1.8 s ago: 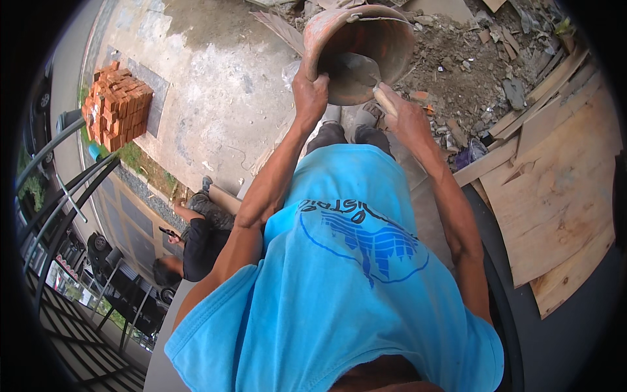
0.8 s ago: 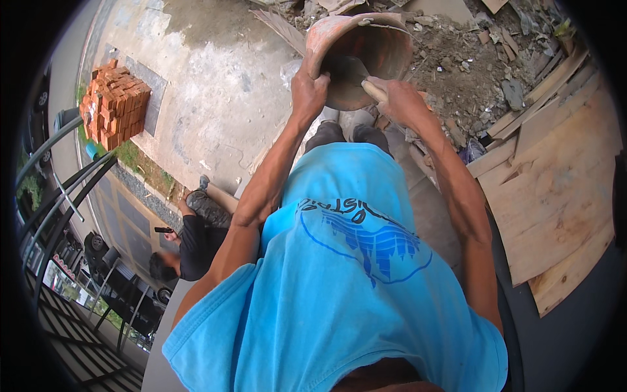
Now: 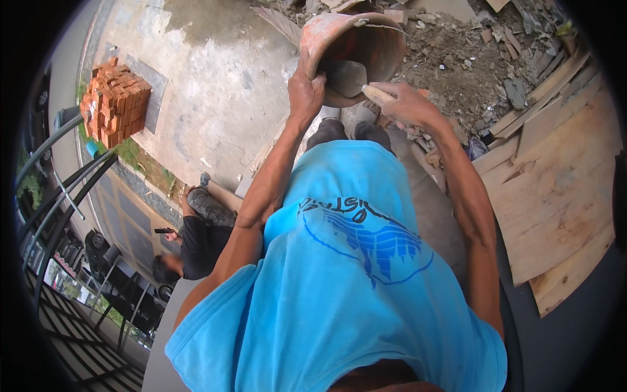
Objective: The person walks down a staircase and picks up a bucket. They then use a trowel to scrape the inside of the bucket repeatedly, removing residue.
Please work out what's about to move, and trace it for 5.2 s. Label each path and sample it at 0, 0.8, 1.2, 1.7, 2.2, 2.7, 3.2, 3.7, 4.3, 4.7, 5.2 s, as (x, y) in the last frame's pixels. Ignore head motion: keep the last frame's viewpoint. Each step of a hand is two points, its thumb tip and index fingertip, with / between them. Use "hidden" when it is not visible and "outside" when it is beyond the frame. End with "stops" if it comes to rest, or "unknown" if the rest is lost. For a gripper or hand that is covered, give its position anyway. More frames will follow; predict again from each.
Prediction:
orange mortar-stained bucket: (353, 56) (341, 64) (353, 63) (354, 62) (356, 58) (333, 49) (342, 60) (347, 54) (350, 61) (349, 52) (349, 58)
wooden-handled trowel: (357, 84) (385, 61) (383, 77) (388, 72) (367, 88) (467, 49) (450, 80) (434, 70) (446, 69) (402, 82) (440, 73)
left hand: (322, 77)/(307, 48) (314, 74)/(300, 55) (322, 73)/(310, 52) (323, 73)/(313, 52) (328, 70)/(314, 49) (307, 60)/(298, 48) (314, 74)/(310, 74) (319, 66)/(314, 65) (320, 73)/(316, 72) (323, 68)/(322, 69) (321, 73)/(320, 75)
right hand: (387, 112)/(373, 95) (415, 99)/(407, 67) (405, 108)/(395, 81) (409, 103)/(403, 78) (391, 116)/(379, 92) (465, 111)/(476, 84) (455, 124)/(459, 114) (449, 119)/(451, 106) (457, 115)/(460, 102) (436, 127)/(436, 108) (457, 116)/(461, 104)

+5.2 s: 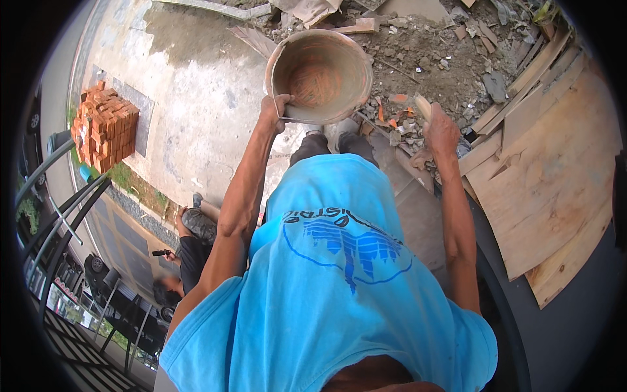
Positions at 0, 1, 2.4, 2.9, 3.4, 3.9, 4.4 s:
wooden-handled trowel: (409, 82) (398, 77) (406, 92) (436, 68) (402, 63) (380, 67) (381, 92)
left hand: (291, 94)/(291, 96) (293, 91)/(292, 90) (283, 90)/(288, 91) (283, 92)/(290, 90) (284, 99)/(296, 95) (287, 107)/(298, 103) (285, 94)/(296, 90)
right hand: (429, 124)/(433, 112) (431, 109)/(431, 105) (415, 136)/(421, 121) (429, 120)/(429, 109) (423, 102)/(402, 100) (410, 100)/(397, 106) (413, 113)/(403, 121)

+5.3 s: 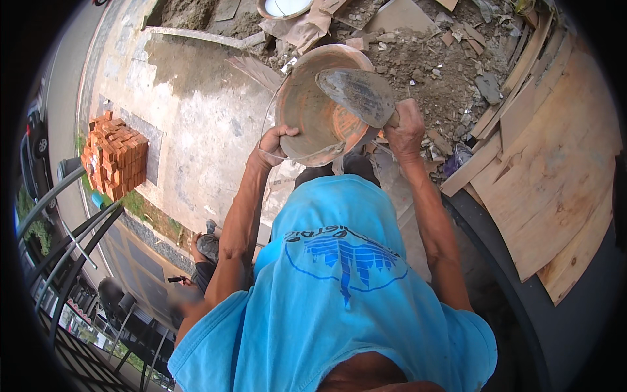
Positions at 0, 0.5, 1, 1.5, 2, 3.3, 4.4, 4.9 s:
orange mortar-stained bucket: (321, 106) (316, 100) (303, 90) (296, 98) (302, 95) (319, 106) (318, 106) (318, 112)
wooden-handled trowel: (370, 104) (400, 112) (390, 100) (391, 93) (381, 90) (315, 104) (322, 113) (335, 107)
left hand: (295, 128)/(308, 125) (284, 126)/(297, 121) (273, 118)/(281, 113) (263, 122)/(269, 120) (270, 118)/(273, 117) (285, 126)/(285, 126) (282, 125)/(280, 122) (282, 127)/(280, 113)
right hand: (387, 115)/(393, 105) (404, 131)/(410, 118) (408, 133)/(415, 117) (402, 137)/(409, 120) (403, 150)/(402, 110) (345, 126)/(329, 107) (350, 131)/(335, 118) (358, 124)/(348, 113)

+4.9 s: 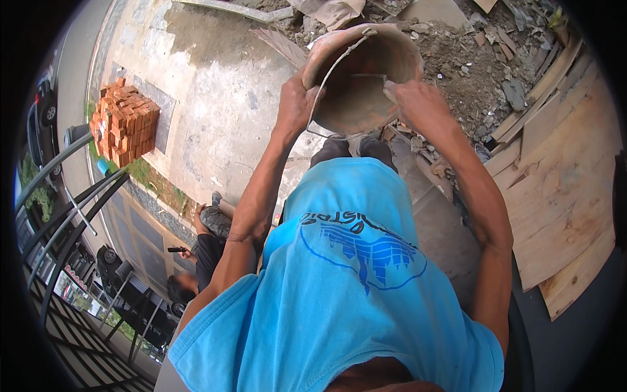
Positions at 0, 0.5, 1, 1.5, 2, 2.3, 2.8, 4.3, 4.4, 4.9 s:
orange mortar-stained bucket: (362, 78) (353, 72) (319, 59) (329, 74) (329, 77) (315, 66) (323, 67) (348, 76) (344, 76) (331, 60)
wooden-handled trowel: (379, 77) (366, 87) (469, 94) (406, 83) (384, 68) (422, 44) (450, 28) (376, 43) (380, 41) (427, 48)
left hand: (322, 88)/(319, 74) (314, 85)/(308, 61) (286, 83)/(285, 86) (294, 92)/(293, 95) (291, 91)/(288, 88) (275, 80)/(273, 77) (280, 80)/(279, 80) (314, 90)/(312, 82) (310, 90)/(307, 76) (295, 91)/(285, 55)
right hand: (402, 98)/(392, 86) (412, 114)/(389, 93) (467, 143)/(473, 117) (430, 133)/(427, 100) (430, 101)/(403, 77) (439, 99)/(433, 67) (455, 96)/(457, 58) (390, 96)/(387, 67) (397, 98)/(395, 68) (428, 116)/(431, 81)

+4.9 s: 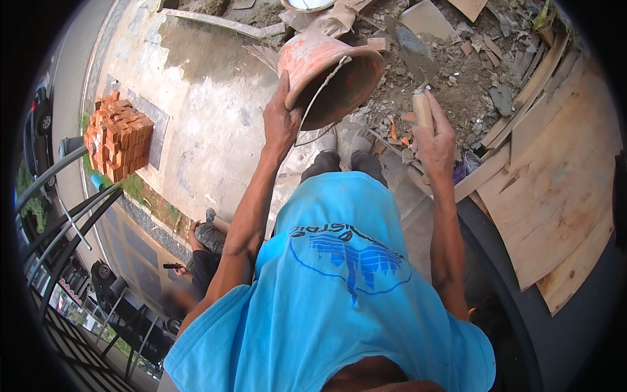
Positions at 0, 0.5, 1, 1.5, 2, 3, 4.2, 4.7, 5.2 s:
orange mortar-stained bucket: (329, 78) (322, 66) (328, 93) (322, 96) (341, 96) (346, 90) (334, 85) stops
wooden-handled trowel: (419, 67) (407, 81) (419, 80) (374, 88) (363, 84) (352, 79) (337, 80) (333, 79) (335, 98)
left hand: (295, 108)/(285, 73) (286, 101)/(278, 69) (288, 106)/(288, 104) (288, 106)/(287, 107) (310, 111)/(312, 111) (312, 113)/(316, 112) (300, 110)/(303, 112) (296, 109)/(299, 110) (295, 112)/(296, 110)
right hand: (421, 130)/(423, 97) (417, 139)/(418, 110) (441, 136)/(437, 97) (416, 142)/(404, 104) (381, 122)/(381, 101) (374, 105)/(373, 99) (368, 110)/(358, 94) (366, 110)/(356, 92) (369, 125)/(354, 104)

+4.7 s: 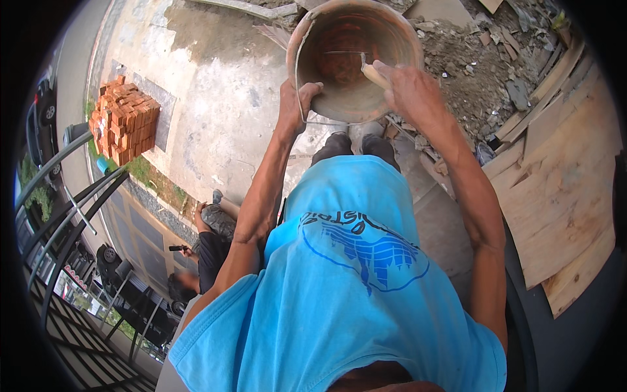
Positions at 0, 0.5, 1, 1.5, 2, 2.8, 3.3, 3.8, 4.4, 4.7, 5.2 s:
orange mortar-stained bucket: (354, 60) (354, 63) (355, 66) (354, 66) (350, 69) (344, 59) (347, 58) (355, 60) (355, 56) (354, 52) (330, 45)
wooden-handled trowel: (359, 54) (360, 74) (368, 75) (362, 78) (392, 72) (374, 82) (397, 66) (382, 75) (387, 70) (365, 80) (398, 61)
left hand: (317, 84)/(319, 86) (317, 87)/(316, 86) (317, 90)/(316, 86) (318, 90)/(317, 88) (316, 89)/(306, 65) (309, 81)/(295, 56) (310, 77)/(302, 59) (317, 78)/(309, 58) (316, 72)/(310, 57) (318, 67)/(311, 54) (306, 67)/(302, 66)
right hand: (394, 87)/(383, 69) (396, 104)/(380, 81) (401, 103)/(388, 82) (392, 104)/(382, 87) (421, 108)/(413, 86) (407, 119)/(398, 92) (422, 111)/(416, 87) (412, 114)/(405, 92) (417, 115)/(406, 91) (406, 122)/(393, 98) (419, 130)/(416, 97)

